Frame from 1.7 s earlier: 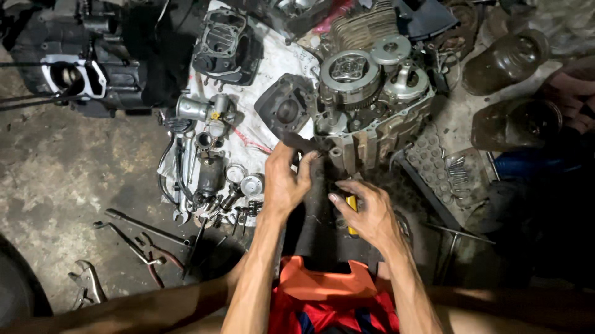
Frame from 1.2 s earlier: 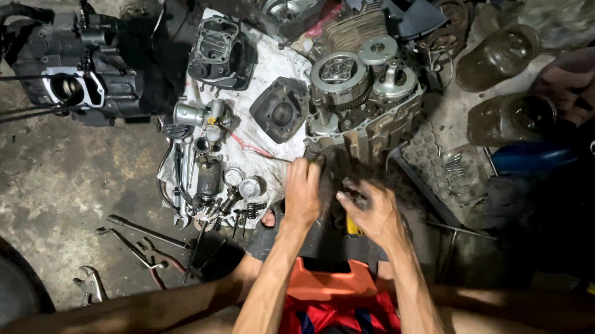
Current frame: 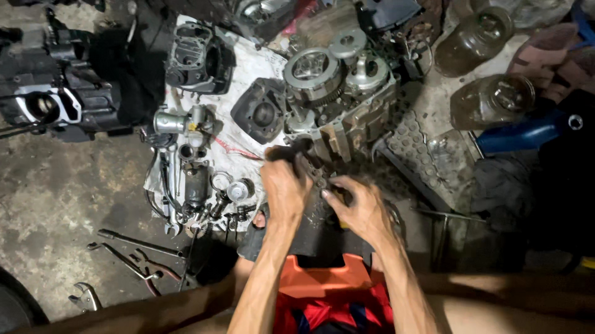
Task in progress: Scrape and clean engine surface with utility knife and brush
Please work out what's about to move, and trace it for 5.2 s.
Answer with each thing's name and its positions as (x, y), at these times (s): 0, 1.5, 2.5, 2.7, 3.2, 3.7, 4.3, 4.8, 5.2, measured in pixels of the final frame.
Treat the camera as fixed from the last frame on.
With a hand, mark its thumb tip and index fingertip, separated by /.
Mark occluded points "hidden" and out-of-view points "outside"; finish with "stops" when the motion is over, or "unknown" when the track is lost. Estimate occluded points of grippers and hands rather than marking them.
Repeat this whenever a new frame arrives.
dark wire brush: (314, 173) (277, 176) (308, 181) (326, 191) (330, 196) (332, 193) (342, 198) (353, 190) (362, 187)
left hand: (304, 153)/(302, 164) (296, 161)/(293, 167) (312, 181)/(305, 187) (322, 193)/(320, 183) (296, 181)/(290, 185) (294, 173)/(295, 179) (282, 158)/(285, 157) (290, 155)/(292, 158) (285, 152)/(289, 150)
right hand: (323, 194)/(327, 181) (310, 198)/(314, 190) (319, 188)/(325, 174) (307, 203)/(311, 186) (324, 199)/(321, 189) (326, 192)/(323, 185) (337, 197)/(335, 196) (345, 188)/(344, 183) (354, 182)/(352, 183)

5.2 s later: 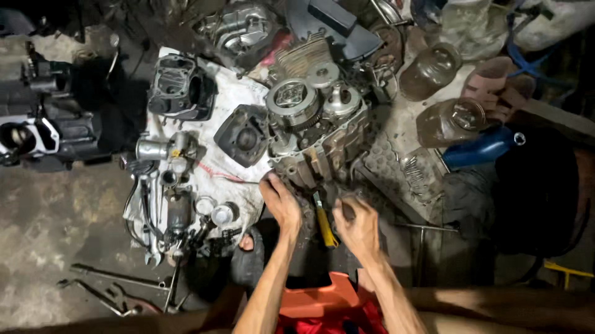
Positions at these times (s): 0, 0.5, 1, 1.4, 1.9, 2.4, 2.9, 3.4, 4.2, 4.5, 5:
dark wire brush: (345, 206) (333, 192) (308, 186) (308, 179) (280, 205) (282, 199) (311, 178) (291, 151) (293, 169) (297, 177) (319, 208)
engine crankcase with clutch and finned cylinder: (316, 119) (309, 114) (303, 108) stops
left hand: (269, 177)/(272, 174) (260, 158)/(261, 150) (249, 156)/(258, 151) (239, 159)/(267, 147) (242, 156)/(269, 142) (266, 147)/(276, 149) (266, 144)/(274, 148) (264, 143)/(272, 146) (262, 143)/(272, 150) stops
right hand: (337, 201)/(335, 203) (321, 187)/(321, 187) (280, 182)/(295, 188) (290, 183)/(287, 184) (277, 201)/(277, 192) (281, 192)/(275, 184) (294, 178)/(302, 184) (275, 166)/(296, 155) (292, 177)/(289, 175) (287, 170)/(290, 181) (313, 208)/(308, 205)

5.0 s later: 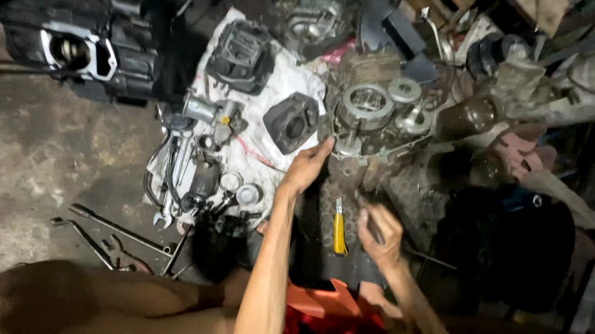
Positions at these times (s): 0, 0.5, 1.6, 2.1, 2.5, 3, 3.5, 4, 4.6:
dark wire brush: (369, 215) (388, 210) (396, 191) (387, 203) (378, 211) (424, 179) (421, 176) (439, 187) (430, 181)
engine crankcase with clutch and finned cylinder: (379, 116) (386, 123) (387, 122) (390, 126) (387, 127) (389, 124) (383, 119) (385, 118) (377, 118)
left hand: (336, 136)/(330, 146) (340, 133)/(333, 143) (339, 137)/(328, 156) (345, 133)/(335, 155) (340, 141)/(326, 152) (345, 128)/(327, 121) (335, 132)/(319, 122) (334, 134)/(324, 124) (331, 135)/(316, 129)
right hand: (364, 214)/(358, 209) (377, 199)/(374, 198) (376, 184)/(381, 180) (381, 188)/(379, 185) (369, 205)/(370, 203) (410, 174)/(410, 171) (412, 163)/(409, 156) (431, 174)/(431, 169) (420, 176)/(425, 170)

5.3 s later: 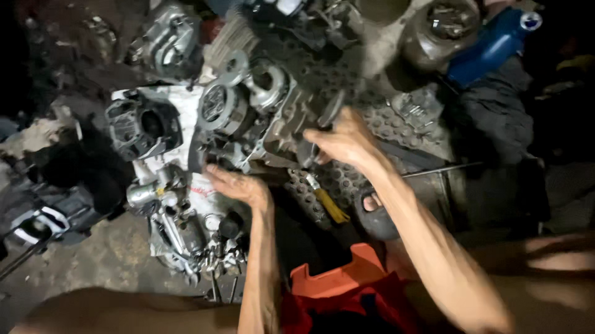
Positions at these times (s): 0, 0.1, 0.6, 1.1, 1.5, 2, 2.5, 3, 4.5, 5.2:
dark wire brush: (322, 125) (325, 116) (336, 116) (338, 112) (351, 127) (359, 130) (314, 169) (321, 158) (315, 119) (338, 155)
left hand: (212, 172)/(200, 169) (221, 173)/(204, 167) (210, 162)/(203, 157) (207, 167)/(204, 162) (209, 163)/(204, 161) (210, 162)/(204, 159) (215, 164)/(206, 159) stops
right hand: (301, 133)/(315, 129) (304, 105)/(318, 107) (305, 103)/(304, 118) (306, 102)/(310, 102) (320, 121)/(330, 118) (323, 139)/(340, 149) (296, 164)/(290, 160) (297, 158)/(300, 151) (277, 146)/(284, 136) (317, 174)/(339, 176)

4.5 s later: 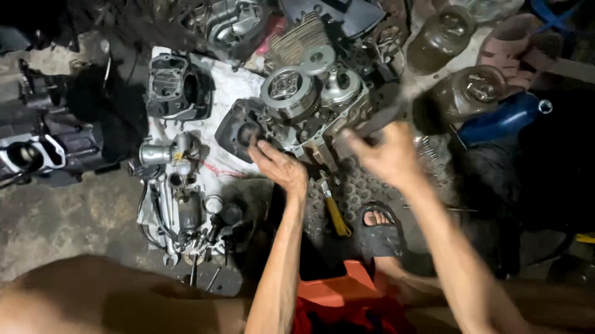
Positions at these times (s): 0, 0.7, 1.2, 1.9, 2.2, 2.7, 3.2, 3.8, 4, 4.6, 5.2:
dark wire brush: (370, 127) (369, 168) (381, 173) (436, 164) hidden hidden hidden (447, 164) stops
engine crankcase with clutch and finned cylinder: (311, 104) (312, 101) (313, 102) (320, 108) (328, 100) (356, 88) (304, 99) (313, 104) (312, 103) (319, 95) (329, 67)
left hand: (259, 141)/(254, 134) (260, 144)/(257, 136) (259, 136)/(251, 134) (238, 121)/(246, 111) (258, 94)/(265, 94) (3, 156)/(40, 129) (262, 102)/(247, 88) (272, 100)/(289, 119) (273, 104)/(294, 127) (260, 87)/(286, 104) (278, 67)/(299, 100)
right hand: (344, 137)/(352, 131) (360, 176)/(380, 183) (360, 172)/(366, 169) (415, 159)/(434, 163) (375, 2)/outside outside (310, 69)/(319, 46) (329, 86)/(322, 57) (328, 89)/(322, 58) (382, 135)/(384, 129) (367, 188)/(370, 188)

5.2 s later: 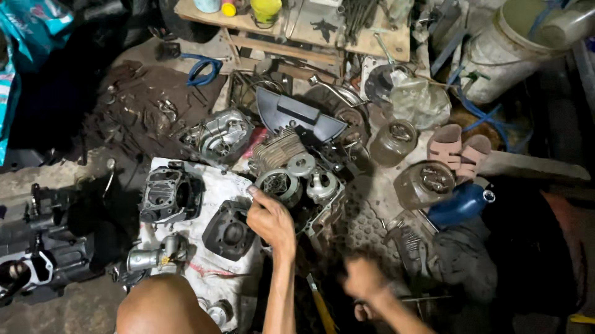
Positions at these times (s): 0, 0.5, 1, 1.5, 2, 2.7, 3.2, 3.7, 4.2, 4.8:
engine crankcase with clutch and finned cylinder: (296, 186) (296, 189) (295, 189) (299, 185) (300, 179) (306, 183) (302, 184) (295, 199) (299, 215) (314, 229)
round metal sprocket: hidden hidden hidden hidden hidden (352, 242) (381, 248) (381, 248) (381, 248) hidden
left hand: (253, 190)/(273, 212) (257, 188)/(277, 207) (258, 186)/(277, 201) (265, 180)/(280, 191) (262, 179)/(277, 188) (281, 174)/(291, 187) (289, 179)/(296, 187) (288, 213)/(303, 228) (313, 244)/(320, 244) (343, 273)/(343, 272)
right hand: (349, 278)/(353, 277) (324, 304)/(324, 280) (324, 298)/(311, 285) (337, 249)/(339, 236) (331, 236)/(329, 225) (354, 269)/(348, 248) (328, 160)/(334, 149) (302, 179)/(310, 169) (313, 204)/(313, 192) (336, 218)/(339, 220)

